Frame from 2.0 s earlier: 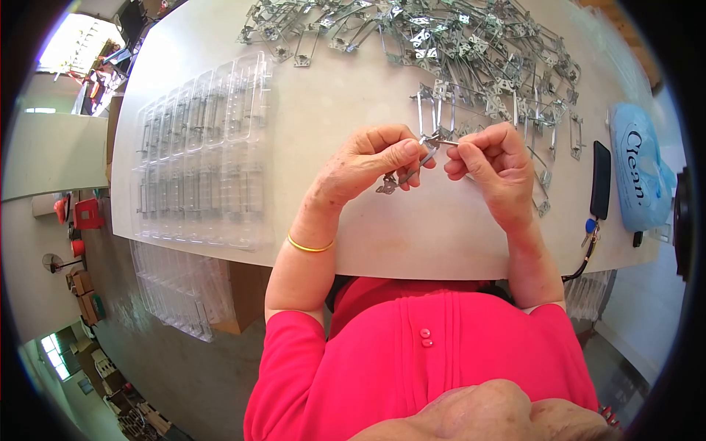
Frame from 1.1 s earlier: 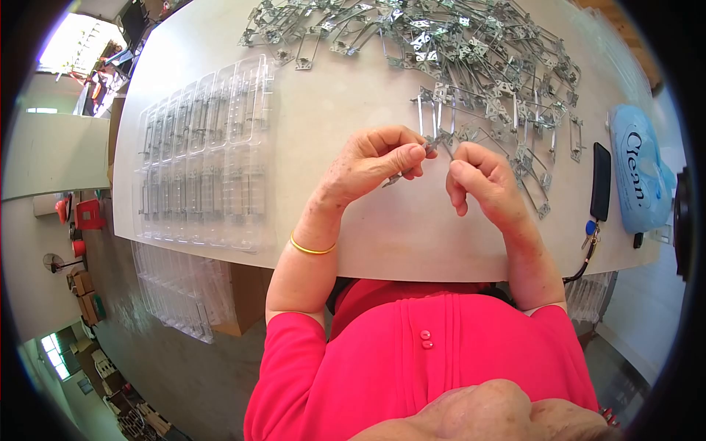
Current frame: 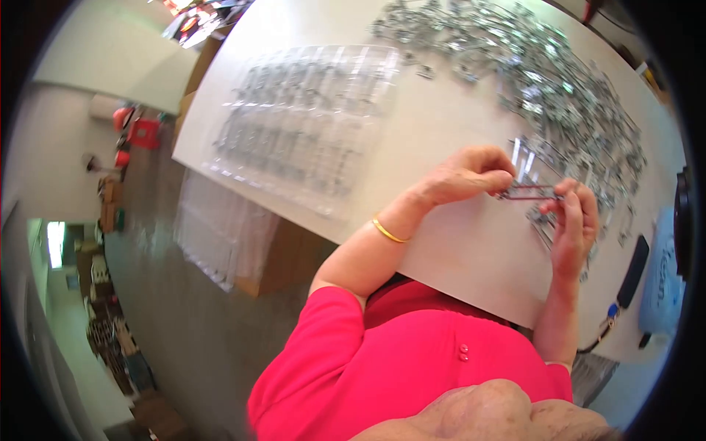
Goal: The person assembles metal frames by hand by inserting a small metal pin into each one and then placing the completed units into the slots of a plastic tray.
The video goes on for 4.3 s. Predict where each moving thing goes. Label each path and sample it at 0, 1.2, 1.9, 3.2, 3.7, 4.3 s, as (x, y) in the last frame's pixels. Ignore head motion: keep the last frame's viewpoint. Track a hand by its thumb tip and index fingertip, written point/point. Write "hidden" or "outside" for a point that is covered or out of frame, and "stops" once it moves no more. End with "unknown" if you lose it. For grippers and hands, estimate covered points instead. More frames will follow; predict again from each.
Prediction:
metal frame with end brackets: (529, 193) (527, 203) (539, 195) (314, 166) (309, 156) (318, 159)
small metal pin: hidden (571, 197) hidden (488, 209) stops
left hand: (511, 179)/(514, 178) (509, 202)/(511, 196) (509, 208)/(513, 203) (301, 185)/(301, 185) (299, 173)/(298, 171) (310, 176)/(307, 173)
right hand: (571, 196)/(564, 194) (565, 209)/(560, 212) (585, 192)/(577, 193) (491, 220)/(493, 216) stops

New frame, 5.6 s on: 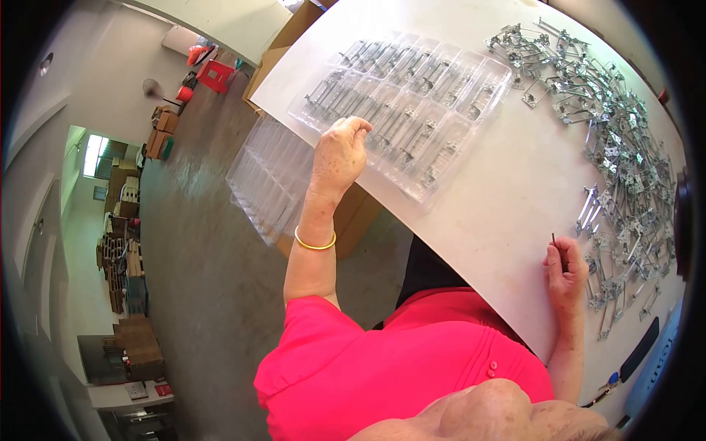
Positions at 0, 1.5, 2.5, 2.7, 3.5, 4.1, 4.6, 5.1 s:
small metal pin: (554, 239) (546, 248) (545, 257) (547, 258) (557, 250) (591, 244) (594, 237) (599, 236)
metal frame with end brackets: (587, 207) (587, 207) (587, 207) (587, 207) (588, 196) (588, 214) (577, 232) (585, 233)
left hand: (363, 129)/(368, 126) (540, 251)/(541, 246) (569, 240)/(568, 235) (582, 220)/(574, 215) (585, 186)/(583, 193) (581, 203)/(581, 208) (577, 219)/(574, 224) (584, 221)/(579, 232)
right hand: (553, 248)/(554, 246) (547, 259)/(550, 253) (547, 262)/(551, 260) (546, 263)/(552, 262) (554, 261)/(558, 254) (585, 249)/(592, 247) (587, 248)/(592, 246) (593, 246)/(597, 245)

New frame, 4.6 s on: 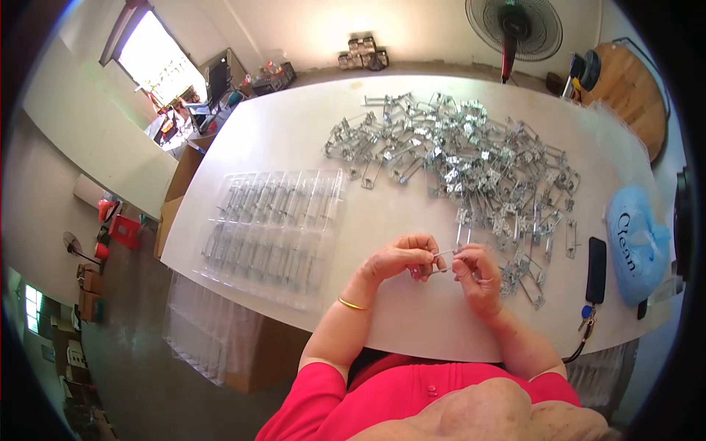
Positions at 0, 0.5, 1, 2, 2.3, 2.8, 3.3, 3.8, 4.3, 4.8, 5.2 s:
small metal pin: (458, 255) (463, 250) (466, 249) (472, 247) (471, 247) (471, 245) hidden hidden hidden (474, 240) (470, 242)
metal frame with end brackets: (439, 262) (448, 257) (448, 256) (450, 254) (448, 257) (452, 248) (454, 250) (452, 259) (450, 268) (448, 250) (443, 247)
left hand: (432, 254)/(434, 258) (439, 251)/(443, 260) (444, 246)/(445, 267) (445, 246)/(448, 264) (446, 245)/(447, 266) (446, 246)/(448, 262) (449, 262)/(450, 263) (449, 272)/(446, 268) (446, 279)/(443, 278) (445, 253)/(444, 266) (437, 239)/(442, 259)
right hand: (457, 266)/(460, 262) (462, 260)/(466, 257) (457, 263)/(462, 258) (472, 252)/(479, 246) (469, 253)/(477, 248) (473, 249)/(480, 250) (475, 245)/(469, 240) (466, 253)/(469, 253) (468, 256)/(472, 265) (483, 244)/(486, 239) (477, 251)/(482, 249)

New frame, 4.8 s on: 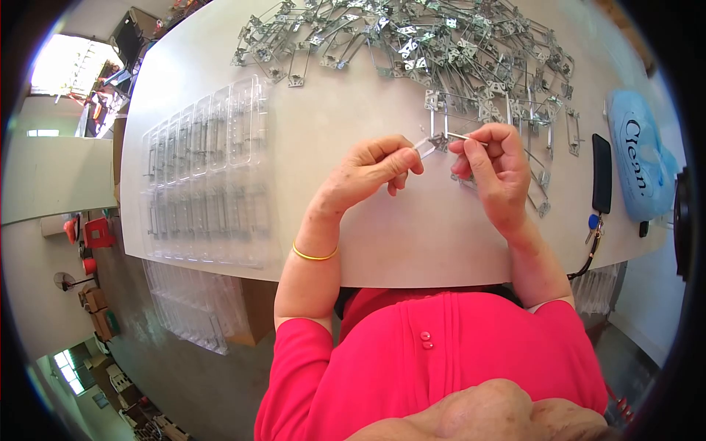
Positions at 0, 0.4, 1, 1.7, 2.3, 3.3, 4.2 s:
small metal pin: (458, 137) (452, 140) (451, 141) (440, 141) (462, 153) (436, 153) (441, 158)
metal frame with end brackets: (420, 153) (412, 152) (418, 159) (427, 178) (426, 172) (416, 177) (412, 169)
left hand: (418, 158)/(418, 175) (401, 142)/(414, 168) (420, 174)/(416, 181) (422, 199)/(409, 184) (427, 196)/(414, 189) (421, 184)/(418, 186) (421, 177)/(416, 172)
right hand: (472, 143)/(476, 135) (464, 154)/(472, 150) (470, 146)/(465, 167) (451, 152)/(441, 160) (478, 139)/(477, 142) (448, 166)/(455, 171) (442, 176)/(455, 190)

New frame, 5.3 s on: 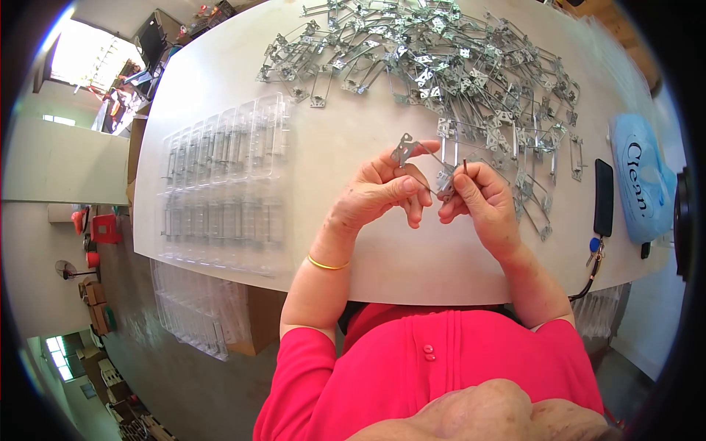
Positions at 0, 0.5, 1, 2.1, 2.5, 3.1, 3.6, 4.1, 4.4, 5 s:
small metal pin: (464, 166) (460, 166) (457, 169) (458, 200) (461, 201) (472, 164) (464, 170) (462, 171) (458, 170) (451, 172)
metal frame with end brackets: (425, 168) (412, 170) (421, 180) (426, 192) (431, 205) (422, 190) (423, 189) (421, 188) (421, 187) (433, 193)
left hand: (412, 179)/(432, 149) (402, 160)/(431, 166) (412, 162)/(435, 184) (425, 178)/(431, 199) (429, 197)/(433, 216) (420, 174)/(430, 199) (426, 173)/(434, 193) (426, 175)/(432, 189) (425, 177)/(432, 184) (438, 200)/(433, 193)
right hand: (465, 177)/(453, 182) (464, 180)/(451, 174) (464, 182)/(454, 159) (468, 174)/(454, 179) (465, 172)/(463, 190) (497, 159)/(490, 160) (488, 177)/(488, 171) (476, 184)/(485, 179) (471, 185)/(480, 179) (460, 187)/(449, 184)

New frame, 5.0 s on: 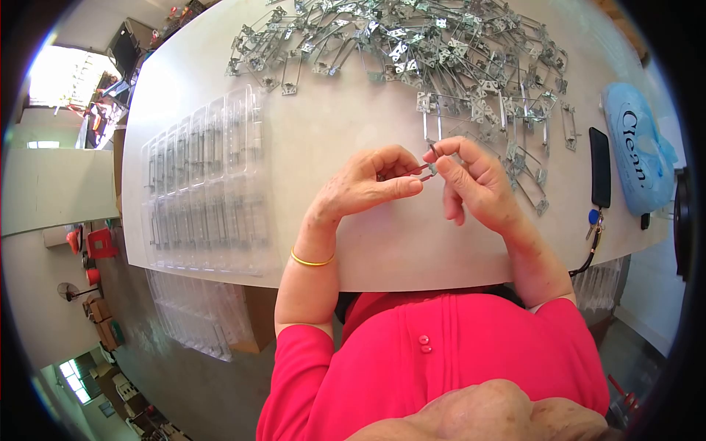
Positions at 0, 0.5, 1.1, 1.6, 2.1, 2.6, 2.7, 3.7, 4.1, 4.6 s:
small metal pin: (434, 150) (464, 149) (441, 162) (432, 154) (437, 149) (450, 141) (451, 140) (481, 114) (415, 175) (373, 253)
metal frame with end brackets: (416, 174) (424, 188) (410, 181) (404, 174) (416, 173) (416, 150) (417, 149) (438, 149) (412, 136) (291, 122)
left hand: (422, 181)/(416, 174) (424, 191)/(426, 197) (413, 182)/(420, 179) (409, 172)/(418, 168) (424, 191)/(414, 167) (373, 128)/(385, 120) (380, 135)/(392, 124) (413, 167)/(415, 162) (397, 146)/(399, 142) (287, 119)/(291, 115)
right hand: (444, 166)/(433, 163) (463, 142)/(463, 151) (444, 168)/(450, 166) (447, 163)/(448, 182) (446, 160)/(440, 159) (456, 152)/(454, 148) (457, 150)/(455, 146) (486, 121)/(478, 116) (422, 185)/(423, 181) (379, 253)/(377, 253)

